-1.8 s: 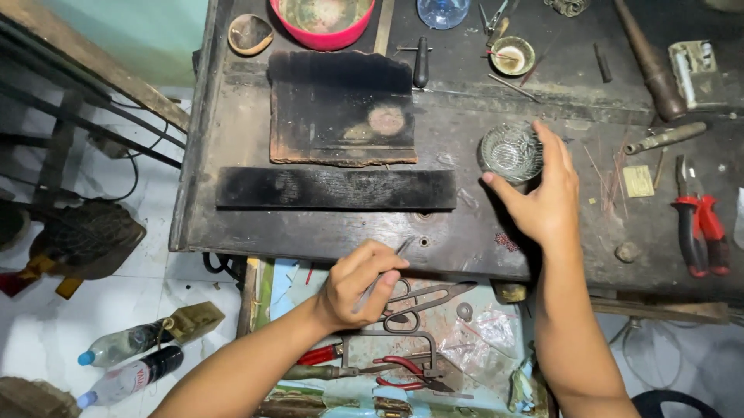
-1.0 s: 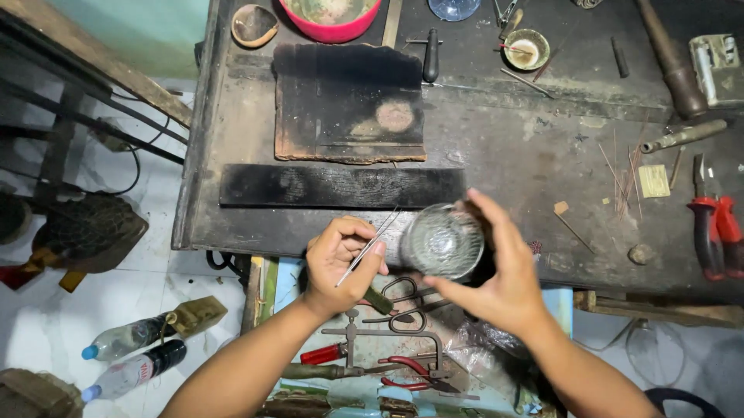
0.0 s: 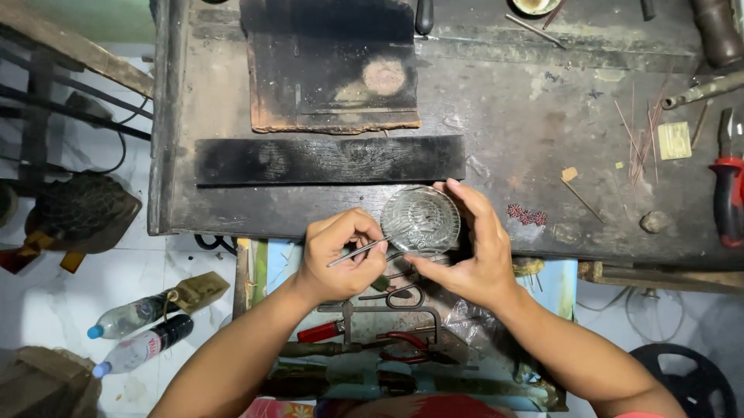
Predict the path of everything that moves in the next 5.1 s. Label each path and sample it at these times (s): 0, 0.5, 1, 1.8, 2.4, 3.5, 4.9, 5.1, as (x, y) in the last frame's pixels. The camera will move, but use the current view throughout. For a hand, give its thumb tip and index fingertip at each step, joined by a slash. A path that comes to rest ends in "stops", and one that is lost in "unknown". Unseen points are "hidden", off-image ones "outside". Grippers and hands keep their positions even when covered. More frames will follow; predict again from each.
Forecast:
metal tweezers: (366, 247) (369, 250) (373, 250) (364, 252) (354, 201) (360, 200) (296, 181) (310, 192)
round glass bowl with silver filigree: (421, 221) (419, 220) (419, 222) (421, 224) (438, 223) stops
left hand: (385, 239)/(375, 242) (388, 238)/(379, 245) (389, 240)/(380, 247) (386, 240)/(376, 248) (368, 180)/(365, 192) (370, 186)/(367, 196) (308, 164)/(302, 176) (326, 174)/(322, 185)
right hand: (410, 252)/(453, 185) (408, 251)/(450, 187) (407, 252)/(447, 191) (410, 254)/(449, 189) (427, 258)/(476, 191) (425, 256)/(472, 193) stops

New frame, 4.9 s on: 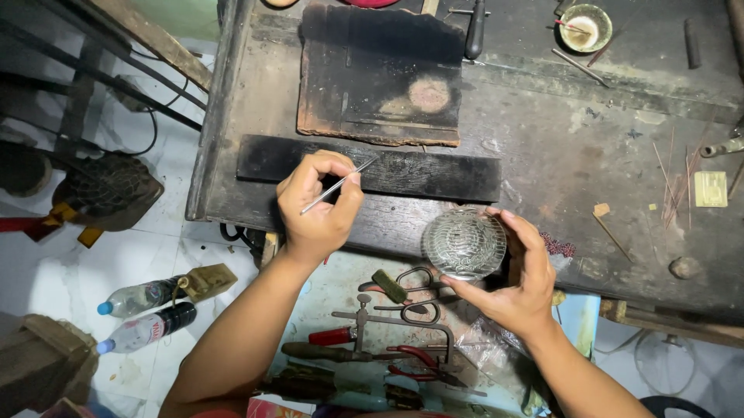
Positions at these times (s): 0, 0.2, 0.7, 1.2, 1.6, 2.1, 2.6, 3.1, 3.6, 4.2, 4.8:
metal tweezers: (339, 185) (351, 197) (380, 208) (382, 209) (377, 205) (418, 264) (419, 262) (418, 260) (418, 259) (419, 259) (371, 206)
left hand: (353, 170)/(346, 181) (369, 181)/(364, 191) (395, 197)/(390, 205) (397, 197)/(392, 205) (392, 195)/(386, 203) (440, 261)/(430, 262) (437, 260)/(432, 262) (435, 259)/(428, 261) (435, 257)/(428, 260) (436, 257)/(428, 261) (388, 197)/(380, 204)

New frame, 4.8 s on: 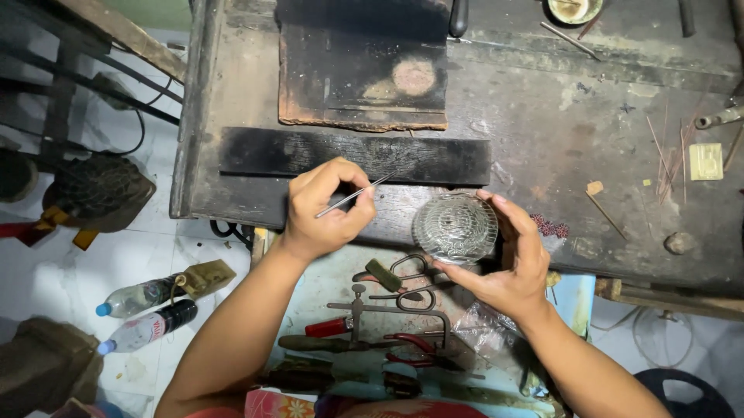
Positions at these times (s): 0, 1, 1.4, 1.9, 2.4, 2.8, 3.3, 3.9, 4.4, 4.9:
metal tweezers: (355, 194) (361, 192) (362, 193) (362, 193) (358, 221) (394, 244) (401, 245) (401, 245) (345, 205) (351, 192)
left hand: (372, 184)/(365, 192) (379, 183)/(372, 191) (379, 183)/(372, 189) (378, 181)/(372, 187) (390, 212)/(380, 217) (417, 242)/(408, 244) (418, 243)/(412, 244) (419, 244)/(413, 246) (374, 194)/(365, 200) (369, 180)/(362, 188)

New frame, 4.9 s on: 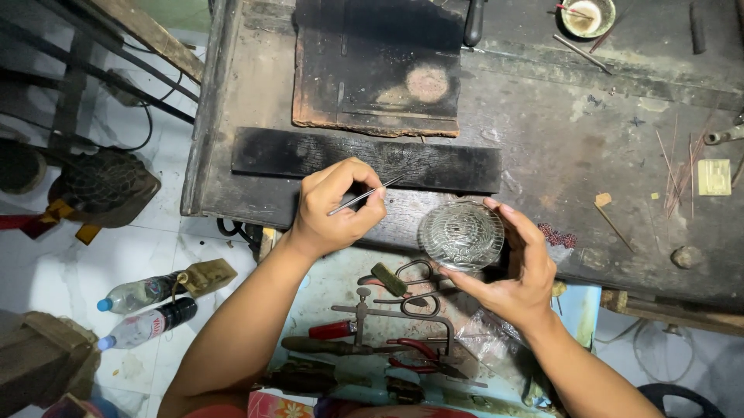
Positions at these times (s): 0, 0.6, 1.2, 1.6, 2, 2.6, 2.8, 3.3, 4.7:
metal tweezers: (364, 195) (366, 195) (365, 194) (365, 195) (388, 238) (412, 249) (413, 249) (414, 247) (363, 205)
left hand: (383, 184)/(375, 192) (386, 184)/(378, 192) (383, 183)/(376, 190) (383, 184)/(376, 190) (417, 232)/(407, 236) (431, 246)/(424, 247) (430, 245)/(424, 246) (431, 246)/(427, 246) (393, 198)/(387, 203)

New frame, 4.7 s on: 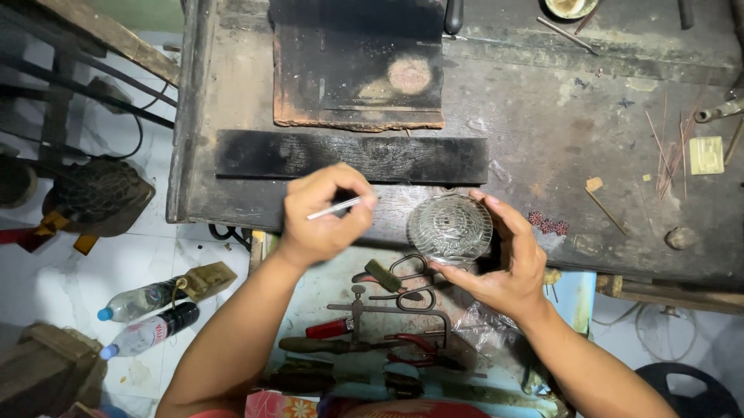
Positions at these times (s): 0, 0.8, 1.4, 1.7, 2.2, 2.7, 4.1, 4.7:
metal tweezers: (345, 204) (362, 191) (356, 188) (358, 186) (355, 183) (358, 185) (386, 244) (397, 241)
left hand: (375, 196)/(370, 200) (381, 178)/(375, 184) (372, 176)/(369, 183) (371, 176)/(369, 182) (369, 172)/(367, 179) (371, 174)/(369, 180) (411, 239)/(402, 244) (420, 236)/(412, 239)

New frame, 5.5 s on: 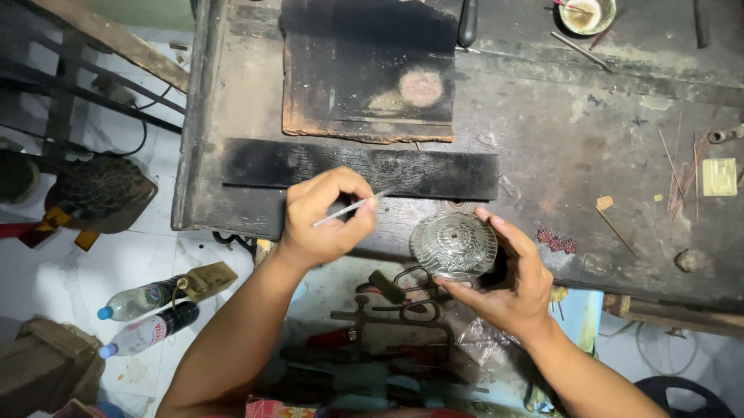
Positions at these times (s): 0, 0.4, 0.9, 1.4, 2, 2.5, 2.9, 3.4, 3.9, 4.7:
metal tweezers: (350, 208) (362, 204) (363, 204) (377, 251) (405, 261) (405, 261) (370, 242) (354, 203) stops
left hand: (374, 196)/(367, 202) (381, 191)/(376, 197) (383, 192)/(378, 198) (412, 243)/(401, 250) (427, 258)/(419, 260) (428, 257)/(419, 260) (403, 232)/(396, 240) (375, 191)/(367, 199) stops

